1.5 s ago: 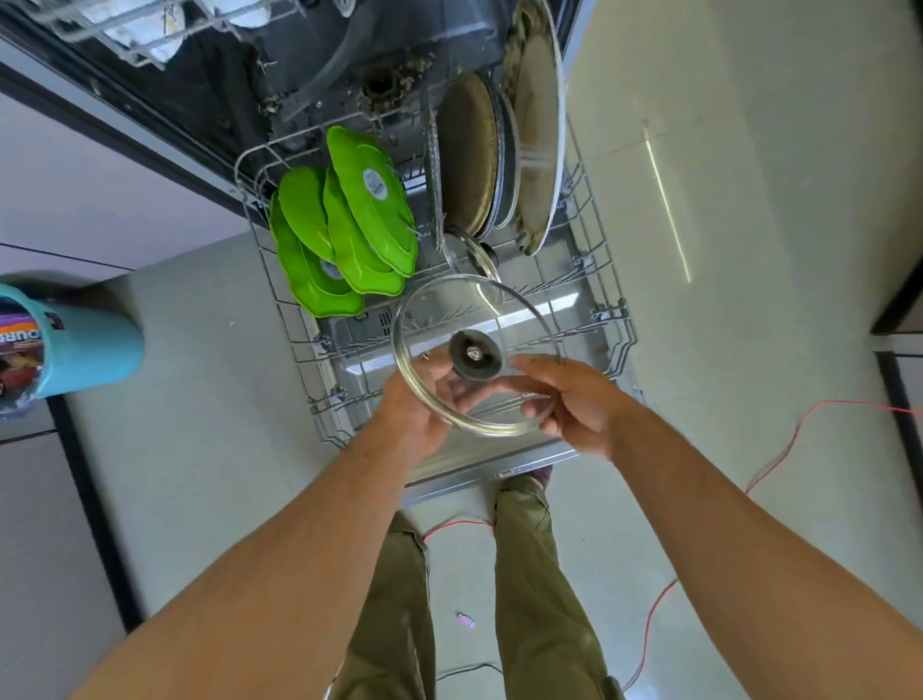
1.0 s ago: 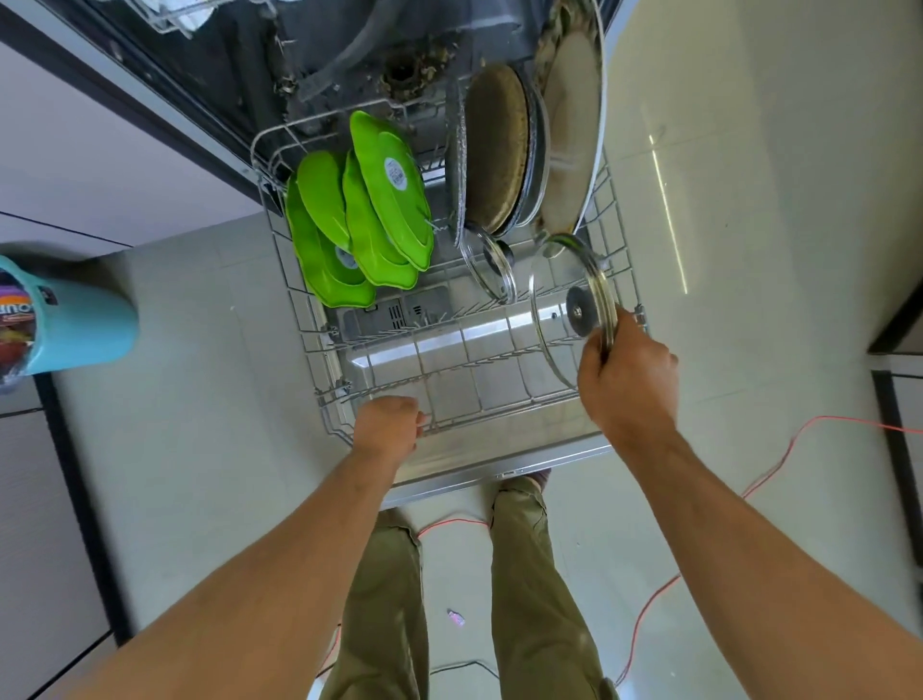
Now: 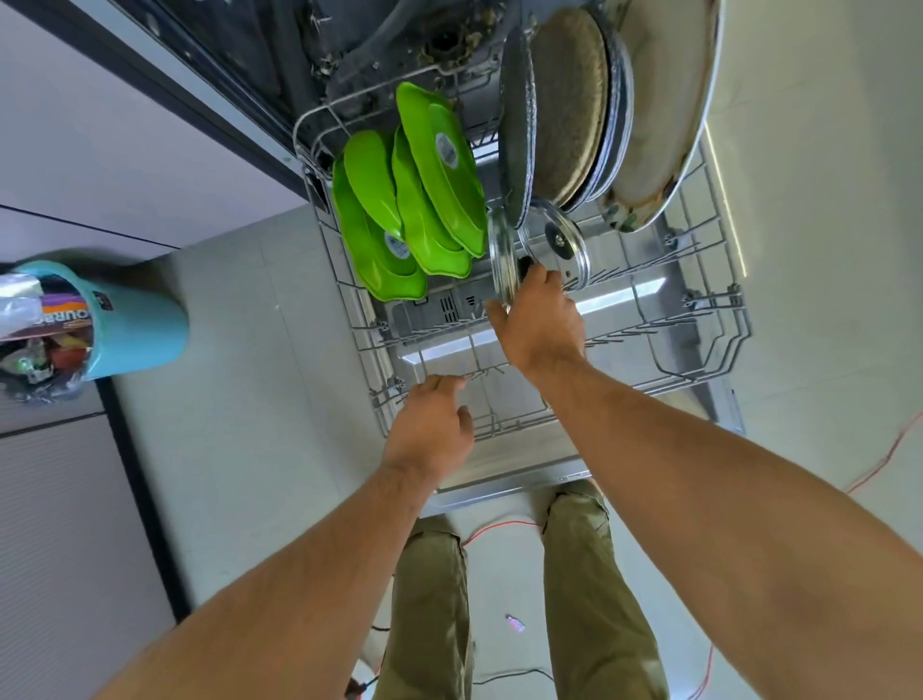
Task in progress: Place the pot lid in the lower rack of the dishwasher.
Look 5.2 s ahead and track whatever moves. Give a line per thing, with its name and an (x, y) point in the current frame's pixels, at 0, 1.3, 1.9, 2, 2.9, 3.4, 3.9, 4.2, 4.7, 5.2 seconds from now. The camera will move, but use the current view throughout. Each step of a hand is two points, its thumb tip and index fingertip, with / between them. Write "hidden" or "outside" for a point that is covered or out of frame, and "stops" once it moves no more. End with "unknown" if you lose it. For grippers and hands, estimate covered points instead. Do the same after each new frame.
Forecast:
large glass pot lid: hidden outside outside outside outside outside outside outside (545, 440) (624, 398)
right hand: (494, 299)/(533, 277) outside unknown

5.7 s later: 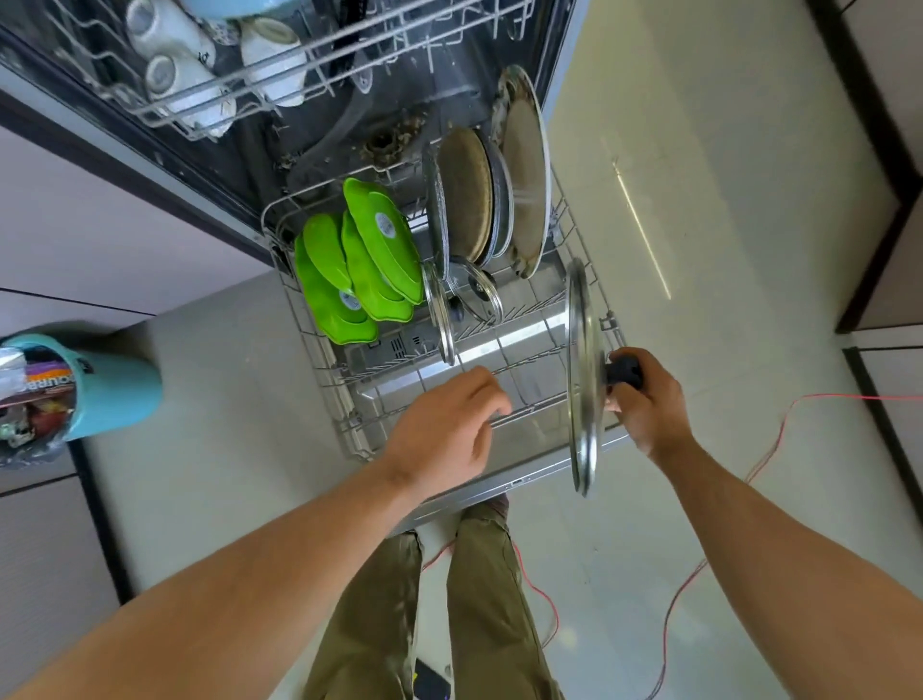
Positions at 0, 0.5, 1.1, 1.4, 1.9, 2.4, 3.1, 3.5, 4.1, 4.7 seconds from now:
large glass pot lid: (584, 377) (587, 327) (558, 312) stops
left hand: (478, 412)/(502, 409) (443, 413)/(449, 373) (457, 398)/(465, 363) (465, 403)/(473, 370) (437, 474)/(422, 395) outside unknown
right hand: (621, 400)/(609, 373) (607, 329)/(594, 317) (580, 319)/(569, 310) (590, 337)/(591, 318) (558, 430)/(585, 370) outside unknown

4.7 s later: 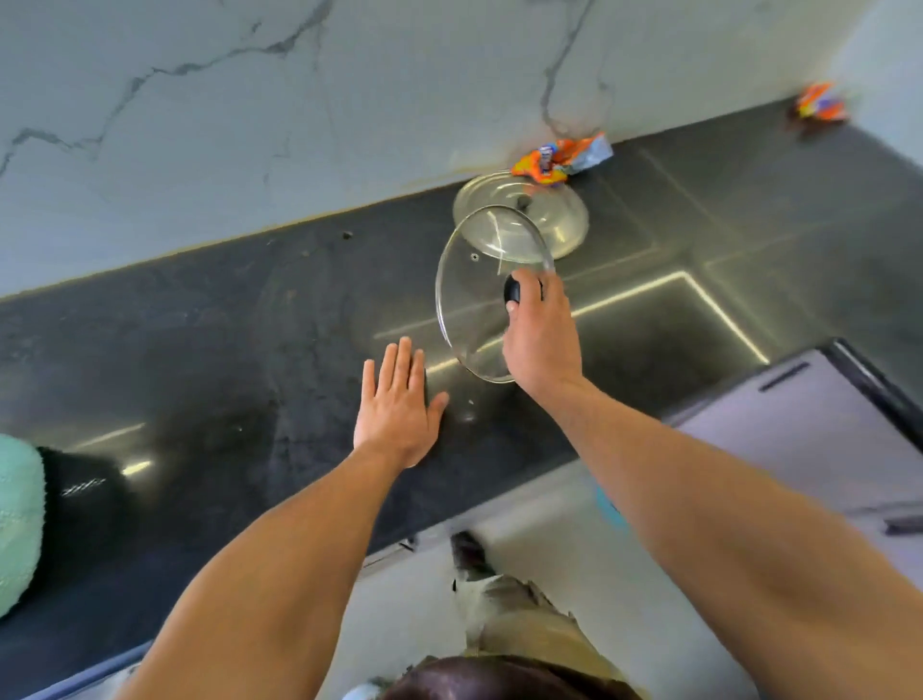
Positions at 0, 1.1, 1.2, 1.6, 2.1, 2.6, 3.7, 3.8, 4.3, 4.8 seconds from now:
medium glass pot lid: (495, 294) outside outside outside outside outside outside outside outside outside
left hand: (441, 389)/(413, 349) outside outside outside outside outside outside outside outside outside
right hand: (513, 311)/(517, 278) outside outside outside outside outside outside outside outside outside

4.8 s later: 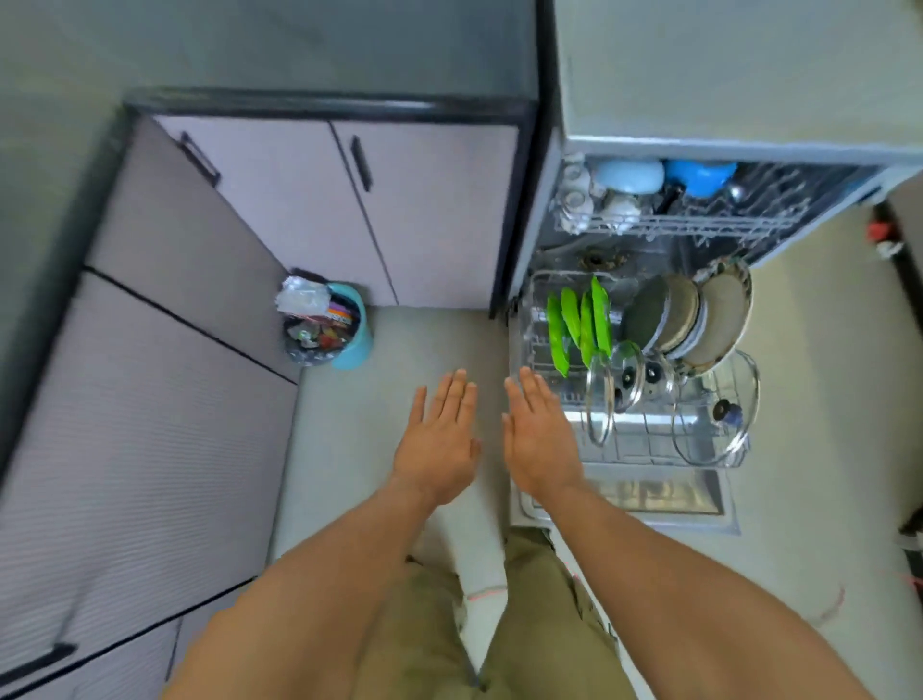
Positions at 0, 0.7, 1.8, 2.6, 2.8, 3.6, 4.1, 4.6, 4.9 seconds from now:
steel pot lid: hidden outside outside (18, 214) (275, 277) (659, 438) (672, 425) (673, 424) (662, 421)
left hand: (478, 432)/(465, 380) outside outside (51, 317)/(5, 283) (251, 321)/(232, 279) (584, 429)/(583, 388) (574, 443)/(585, 409) (573, 455)/(581, 422) (578, 461)/(583, 431)
right hand: (508, 413)/(512, 381) outside outside (149, 230)/(107, 180) (335, 280)/(349, 259) (671, 449)/(667, 434) (665, 448)/(670, 434) (670, 441)/(672, 434) (667, 434)/(667, 425)

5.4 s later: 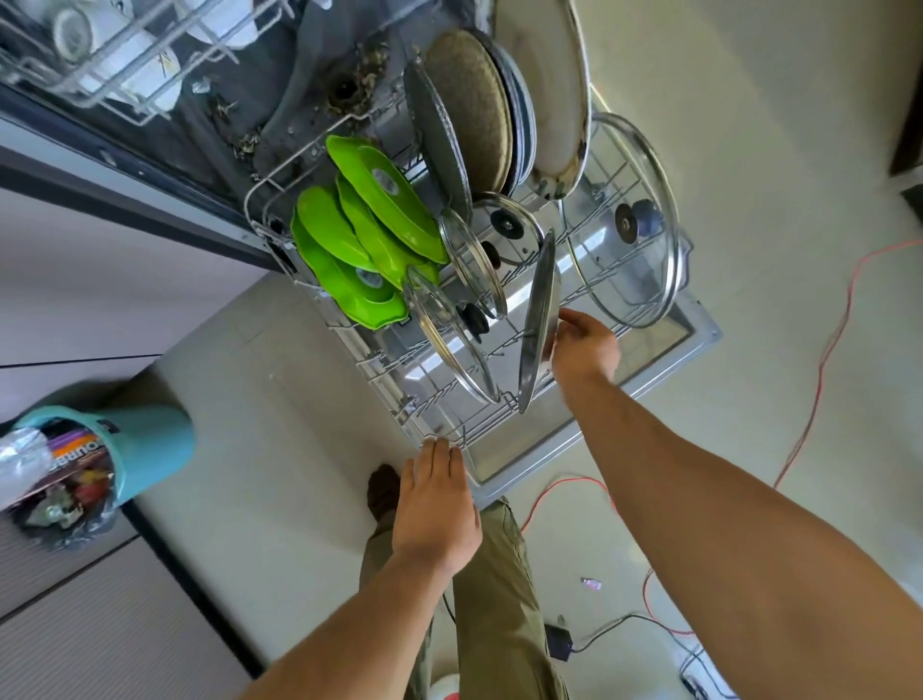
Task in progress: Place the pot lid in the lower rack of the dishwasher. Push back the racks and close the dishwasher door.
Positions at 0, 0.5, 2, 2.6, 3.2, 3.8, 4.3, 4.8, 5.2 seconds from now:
small glass pot lid: (475, 263) (475, 263) (475, 263) (475, 263) (475, 263) (437, 215) (347, 81) hidden hidden
large glass pot lid: (623, 221) (623, 221) (623, 221) (623, 221) (623, 221) (581, 168) (484, 33) outside outside
medium glass pot lid: (453, 333) (453, 333) (453, 333) (453, 333) (453, 333) (412, 282) (323, 150) (298, 104) (286, 85)
steel pot lid: (539, 320) (538, 313) (550, 342) (550, 342) (550, 342) (500, 282) (409, 126) (373, 61) (348, 43)
lower wire dishwasher rack: (469, 257) (469, 257) (469, 257) (469, 257) (469, 257) (461, 202) (386, 100) (359, 54) (349, 40)
left hand: (475, 489)/(454, 431) (492, 517)/(470, 458) (530, 547)/(466, 494) (548, 545)/(492, 491) (553, 460)/(521, 410) (498, 409)/(477, 351) (439, 304)/(396, 253) (407, 239)/(359, 184) (385, 219)/(335, 163)
right hand: (571, 332)/(555, 315) (529, 334)/(541, 335) (608, 462)/(586, 386) (626, 458)/(602, 382) (618, 409)/(597, 347) (576, 356)/(554, 289) (493, 252)/(458, 167) (463, 200)/(422, 111) (446, 161)/(394, 79)

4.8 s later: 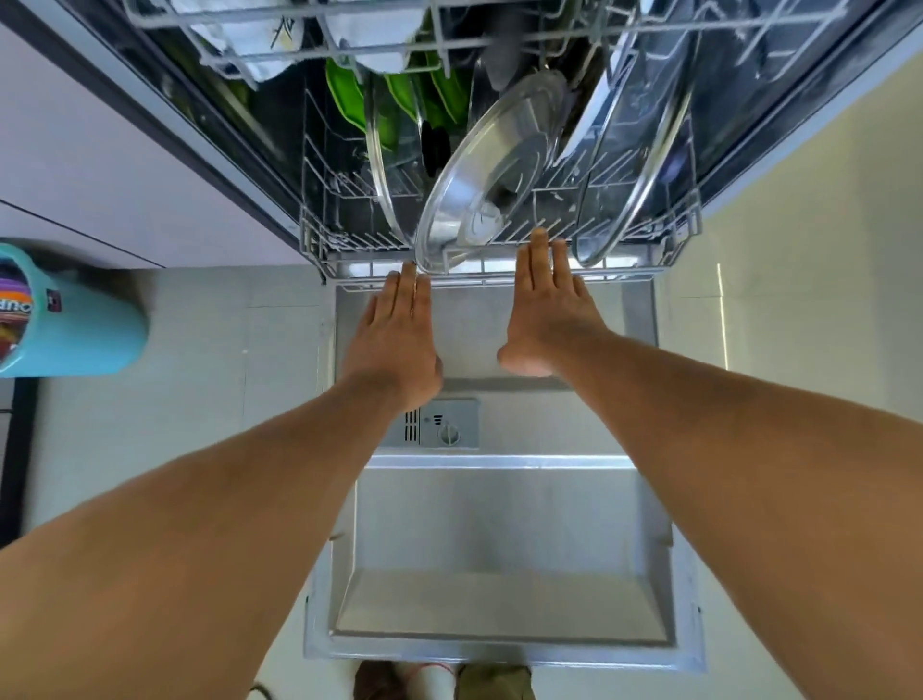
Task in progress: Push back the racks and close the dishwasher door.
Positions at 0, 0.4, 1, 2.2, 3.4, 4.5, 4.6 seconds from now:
large glass pot lid: (637, 152) (621, 139) (602, 126) hidden (655, 234) hidden hidden
medium glass pot lid: (395, 159) (397, 133) (379, 128) hidden (345, 223) hidden hidden
steel pot lid: (490, 173) (477, 138) (462, 125) hidden (459, 229) hidden hidden
lower wire dishwasher rack: (498, 152) (496, 132) (479, 123) hidden (474, 264) hidden hidden
steel dishwasher door: (502, 469) (502, 469) (502, 469) (502, 443) (499, 504) outside outside
left hand: (429, 346)/(417, 264) (423, 310)/(411, 228) (418, 314)/(407, 230) (405, 652)/(421, 593) outside/(384, 681) unknown
right hand: (511, 350)/(530, 240) (523, 300)/(524, 192) (521, 267)/(523, 168) (532, 682)/(521, 602) outside unknown

